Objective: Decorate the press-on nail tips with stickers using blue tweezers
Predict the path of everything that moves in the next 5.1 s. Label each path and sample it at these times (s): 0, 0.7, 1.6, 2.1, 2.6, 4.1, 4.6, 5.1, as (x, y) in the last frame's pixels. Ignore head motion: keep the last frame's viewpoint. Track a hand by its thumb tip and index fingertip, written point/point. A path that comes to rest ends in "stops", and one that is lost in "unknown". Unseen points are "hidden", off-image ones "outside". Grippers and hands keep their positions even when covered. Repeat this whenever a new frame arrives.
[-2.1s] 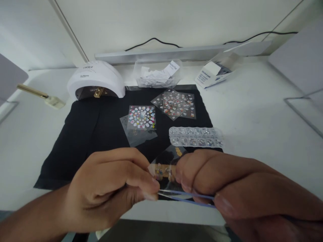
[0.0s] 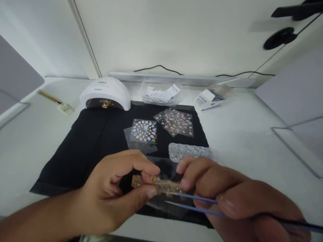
blue tweezers: (232, 210) (220, 206) (206, 199) (207, 204) (207, 208) (198, 201) (198, 190) (201, 192)
clear sheet with a few yellow stickers: (163, 183) (162, 185) (163, 188) (164, 192) (163, 195) (161, 196) (161, 194) (163, 198)
round yellow sticker: (154, 179) (158, 183) (158, 188) (159, 180) (158, 190) (156, 188) (156, 192) (158, 198)
left hand: (151, 188)/(163, 175) (154, 184)/(165, 179) (157, 189)/(163, 192) (160, 198)/(162, 170) (159, 195)/(164, 192) (152, 188)/(157, 195) (154, 188)/(162, 191) (157, 197)/(160, 202)

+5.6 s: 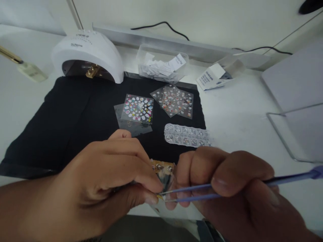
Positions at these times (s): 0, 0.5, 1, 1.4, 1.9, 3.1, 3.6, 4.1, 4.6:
clear sheet with a few yellow stickers: (168, 194) (169, 197) (169, 199) (170, 197) (169, 198) (172, 199) (172, 198) (171, 195) (165, 193)
left hand: (158, 189)/(161, 194) (157, 195)/(161, 202) (156, 195)/(159, 200) (157, 196)/(160, 199) (158, 196)/(159, 200) (160, 197)/(167, 199) (159, 197)/(165, 200) (156, 191)/(164, 191) (153, 187)/(157, 186)

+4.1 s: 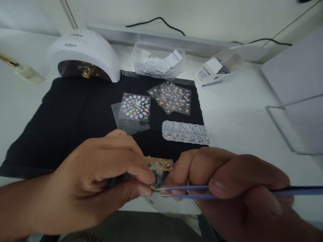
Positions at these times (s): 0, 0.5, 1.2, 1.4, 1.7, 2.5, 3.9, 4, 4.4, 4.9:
blue tweezers: hidden hidden (240, 171) hidden hidden (190, 124) (183, 121) stops
clear sheet with a few yellow stickers: (163, 188) (159, 185) (148, 173) (129, 145) (117, 115) (111, 118) stops
round yellow sticker: (153, 188) (153, 184) (156, 183) (159, 183) (169, 186) (160, 166) stops
left hand: (151, 186)/(158, 185) (148, 182)/(152, 181) (144, 163)/(150, 155) (128, 121)/(121, 118) (112, 101)/(109, 89) (154, 177)/(158, 161) (160, 171)/(160, 163) stops

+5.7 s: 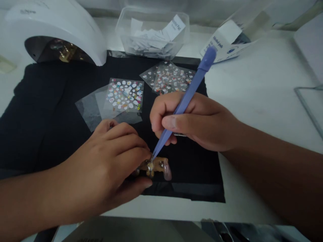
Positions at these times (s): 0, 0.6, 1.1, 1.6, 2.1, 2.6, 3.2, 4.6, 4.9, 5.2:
blue tweezers: (184, 104) (190, 108) (241, 158) (216, 151) (211, 150) (211, 149) (215, 148) hidden hidden hidden
left hand: (150, 172)/(151, 160) (149, 173)/(152, 162) (146, 171)/(151, 162) (147, 171)/(153, 163) (146, 171)/(153, 164) (148, 171)/(155, 163) (149, 176)/(157, 172) (134, 164)/(150, 133) (83, 84)/(87, 74) (114, 104)/(104, 79)
right hand: (156, 119)/(160, 132) (161, 120)/(171, 139) (210, 146)/(204, 163) (193, 139)/(190, 157) (195, 136)/(188, 153) (191, 136)/(185, 150) (189, 135)/(186, 151) unknown

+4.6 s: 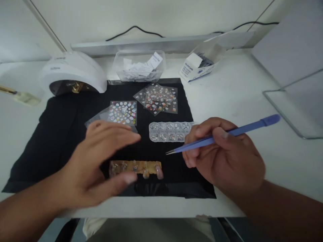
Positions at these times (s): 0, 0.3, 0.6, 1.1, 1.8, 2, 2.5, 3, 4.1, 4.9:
blue tweezers: (224, 136) (232, 135) (277, 144) hidden (212, 112) (225, 117) hidden hidden hidden hidden
clear sheet with a few yellow stickers: (100, 119) (100, 119) (100, 119) (100, 119) (112, 117) (111, 128) hidden hidden (87, 171) (97, 168)
left hand: (130, 164)/(139, 140) (92, 110)/(94, 103) (114, 121)/(105, 102) (111, 118)/(108, 106) (117, 126)/(116, 99) (116, 119)/(112, 90) (117, 134)/(94, 96) (119, 142)/(114, 122) (117, 165)/(123, 152) (118, 164)/(122, 167)
right hand: (212, 123)/(199, 137) (219, 126)/(200, 137) (255, 129)/(225, 136) unknown

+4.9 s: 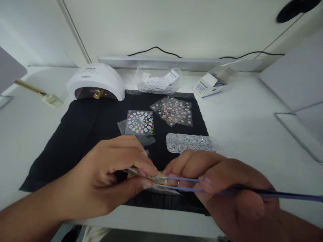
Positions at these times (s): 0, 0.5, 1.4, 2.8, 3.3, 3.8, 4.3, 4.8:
blue tweezers: (235, 190) (231, 197) (231, 197) (226, 195) (225, 195) (226, 188) (262, 188) (250, 178)
clear sheet with a few yellow stickers: (156, 182) (153, 181) (154, 186) (155, 186) (156, 187) (156, 189) (135, 156) (130, 145)
small orange triangular sticker: hidden hidden hidden hidden hidden (154, 187) (165, 194) (176, 181)
left hand: (150, 176)/(160, 180) (149, 181)/(158, 190) (149, 184)/(157, 190) (151, 186)/(159, 191) (152, 186)/(158, 191) (154, 190)/(160, 187) (135, 142)/(127, 135) (144, 151)/(147, 135)

